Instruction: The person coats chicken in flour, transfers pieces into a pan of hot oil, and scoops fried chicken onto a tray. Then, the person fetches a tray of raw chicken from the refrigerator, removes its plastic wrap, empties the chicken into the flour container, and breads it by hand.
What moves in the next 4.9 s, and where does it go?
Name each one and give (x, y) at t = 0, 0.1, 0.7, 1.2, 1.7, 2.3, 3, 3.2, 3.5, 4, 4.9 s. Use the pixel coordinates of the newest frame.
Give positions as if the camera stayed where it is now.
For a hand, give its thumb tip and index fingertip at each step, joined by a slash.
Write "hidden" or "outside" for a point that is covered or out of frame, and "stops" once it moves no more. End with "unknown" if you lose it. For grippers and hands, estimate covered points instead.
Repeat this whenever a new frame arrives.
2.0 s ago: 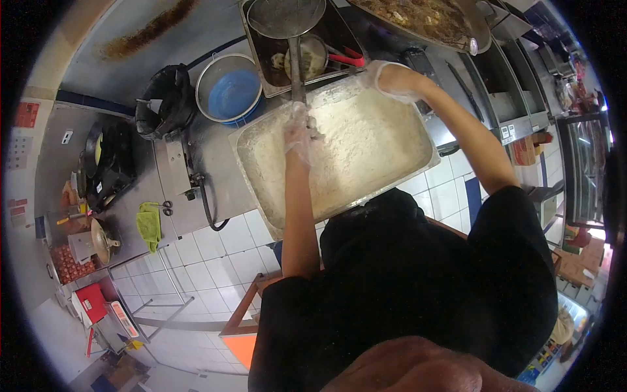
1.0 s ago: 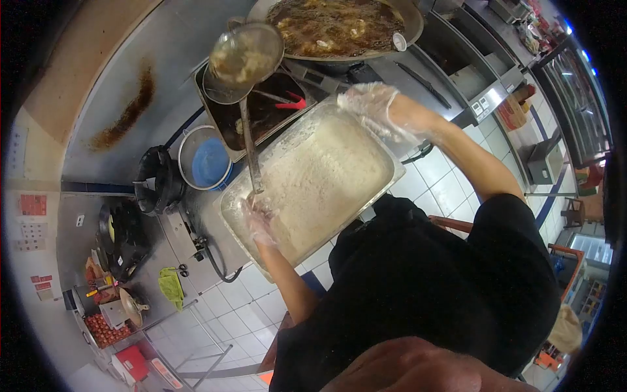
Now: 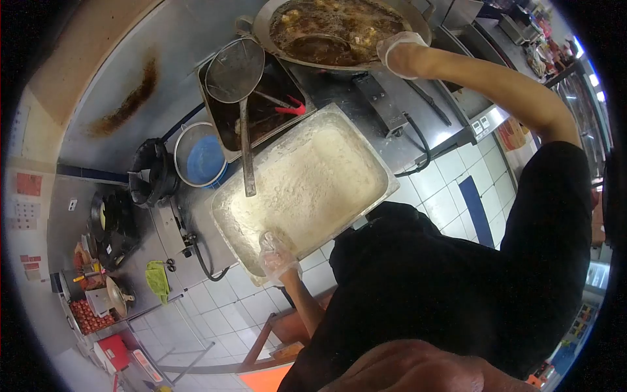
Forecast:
small wire-handled skimmer: (319, 50) (319, 45) (328, 45) (267, 108) (247, 117) (247, 117) (247, 117) (247, 117) (247, 117) (247, 117) hidden
large steel pan of flour: (306, 192) (306, 192) (306, 192) (306, 192) (306, 192) (306, 192) (306, 192) (306, 192) (302, 186) (308, 210) (284, 360)
left hand: (272, 236)/(277, 249) (275, 238)/(273, 247) (270, 230)/(264, 228) (269, 227)/(272, 225) (286, 200)/(294, 194) (287, 189)/(284, 183) (306, 192)/(285, 193) (282, 220)/(274, 218) (249, 258)/(235, 256) (283, 292)/(277, 298) outside
right hand: (399, 59)/(394, 53) (398, 53)/(395, 47) (389, 63)/(380, 72) (313, 148)/(315, 149) (304, 189)/(295, 186) (291, 186)/(281, 182) (287, 185)/(275, 191) (305, 171)/(297, 169) (348, 137)/(344, 125) (355, 139)/(348, 139) (228, 333)/(230, 330)

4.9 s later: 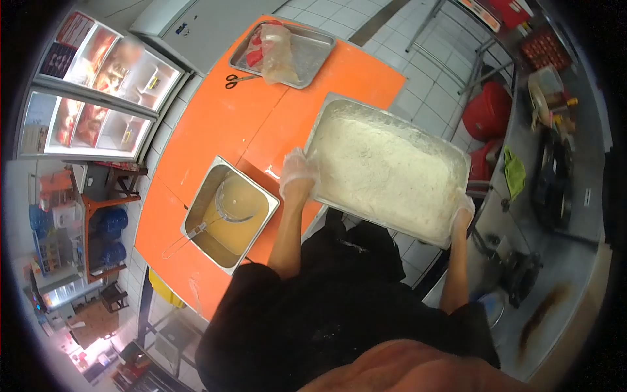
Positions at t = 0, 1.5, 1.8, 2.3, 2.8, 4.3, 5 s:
large steel pan of flour: (386, 171) (354, 116) (342, 124) stops
clear plastic bag with red label: (273, 53) (278, 18) (268, 71) (199, 369) outside (161, 289) hidden
yellow trash bin lid: (165, 288) (165, 288) (165, 288) (165, 288) (165, 288) (159, 280) (172, 278)
left hand: (316, 156)/(301, 159) (280, 29)/(267, 28) (267, 87)/(255, 84) (202, 375)/(195, 372) outside (157, 293)/(154, 289) (162, 328)/(160, 326)
right hand: (462, 194)/(458, 192) (389, 60)/(387, 57) (393, 54)/(395, 48) (212, 304)/(207, 294) (178, 349)/(179, 349) (136, 310)/(135, 305) (146, 322)/(146, 317)

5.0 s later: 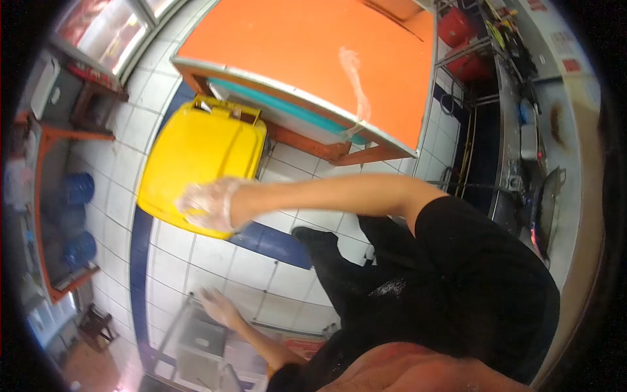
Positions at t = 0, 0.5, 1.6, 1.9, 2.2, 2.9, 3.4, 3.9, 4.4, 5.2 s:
yellow trash bin lid: (200, 165) (200, 165) (200, 165) (200, 165) (200, 165) (200, 165) (200, 165) (199, 91) (191, 149) (220, 158)
thin strip of clear plastic: (357, 88) (357, 88) (316, 149) (346, 113) (358, 123) (358, 118) (342, 111) (274, 112) (199, 225) hidden
left hand: (212, 290)/(201, 290) (402, 134)/(386, 123) (301, 265)/(288, 255) (238, 356)/(238, 356) (323, 352)/(324, 348) (265, 336)/(267, 333) (288, 330)/(292, 327) (169, 284)/(166, 276) (135, 272)/(132, 270) (195, 314)/(192, 309)
right hand: (195, 219)/(190, 206) (451, 138)/(447, 134) (365, 157)/(364, 154) (365, 108)/(364, 106) (352, 113)/(358, 111) (328, 99)/(330, 100) (331, 95)/(327, 90) (211, 146)/(207, 134) (125, 246)/(124, 235) (174, 161)/(180, 152)

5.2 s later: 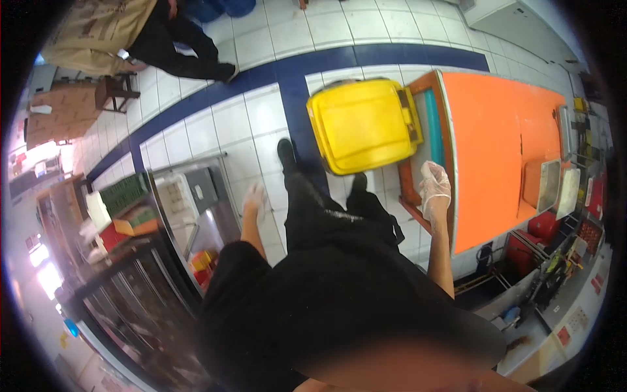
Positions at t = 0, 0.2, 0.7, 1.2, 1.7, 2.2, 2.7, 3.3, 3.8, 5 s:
left hand: (264, 193)/(261, 186) (232, 217)/(227, 212) (206, 84)/(207, 86) outside unknown
right hand: (425, 168)/(426, 164) (390, 134)/(390, 133) (339, 108)/(338, 113) (397, 14)/(393, 14) (434, 26)/(429, 25) (499, 34)/(495, 32) (516, 5)/(513, 4) unknown

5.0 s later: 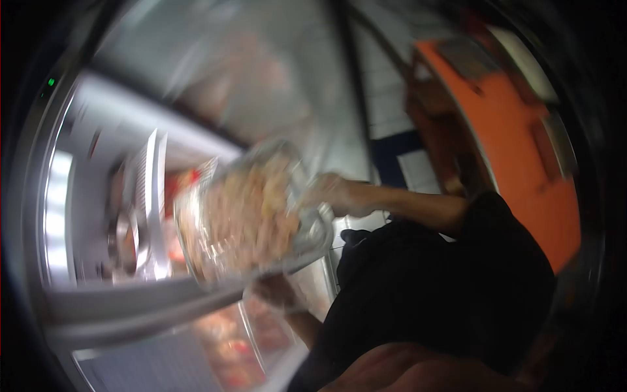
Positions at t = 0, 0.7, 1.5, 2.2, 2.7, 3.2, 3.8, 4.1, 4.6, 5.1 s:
steel tray of raw chicken: (253, 216) (483, 203) (391, 22) outside outside (390, 5) (411, 25) (426, 46) (417, 61) (407, 64)
clear plastic wrap: (250, 216) (484, 202) (392, 20) outside outside outside (407, 21) (419, 39) (415, 57) (402, 56)
left hand: (256, 280)/(251, 254) (444, 241)/(427, 227) (352, 41)/(358, 49) outside outside outside/(396, 6) (418, 15)/(422, 23) (437, 33)/(439, 41) (430, 51)/(433, 56) (422, 60)/(423, 63)
right hand: (311, 215)/(299, 204) (502, 191)/(500, 198) (417, 21)/(412, 19) outside outside outside/(402, 0) (416, 25)/(418, 27) (419, 44)/(417, 48) (411, 62)/(413, 65) (401, 59)/(404, 63)

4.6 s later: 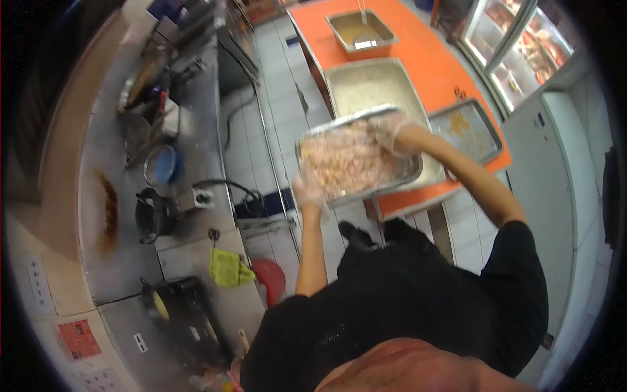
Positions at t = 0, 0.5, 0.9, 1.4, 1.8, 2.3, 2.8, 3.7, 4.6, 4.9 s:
steel tray of raw chicken: (359, 157) (392, 167) (428, 156) (379, 130) (377, 134) (379, 127) (381, 104) (364, 98) (348, 97) (345, 86)
clear plastic wrap: (359, 149) (392, 159) (441, 147) (383, 121) (377, 120) (379, 116) (389, 108) (370, 96) (372, 86) (371, 77)
left hand: (305, 165)/(311, 165) (342, 146)/(349, 153) (372, 109)/(388, 117) (343, 106)/(347, 127) (336, 114)/(348, 129) (340, 102)/(351, 120) (341, 80)/(361, 93) (333, 96)/(331, 104) (315, 98)/(313, 103) (311, 85)/(312, 90)
right hand: (379, 134)/(375, 130) (404, 161)/(401, 148) (440, 150)/(428, 124) (386, 137)/(375, 119) (386, 135)/(374, 116) (386, 132)/(373, 112) (409, 137)/(404, 133) (382, 118)/(371, 108) (381, 113)/(382, 113) (385, 102)/(383, 96)

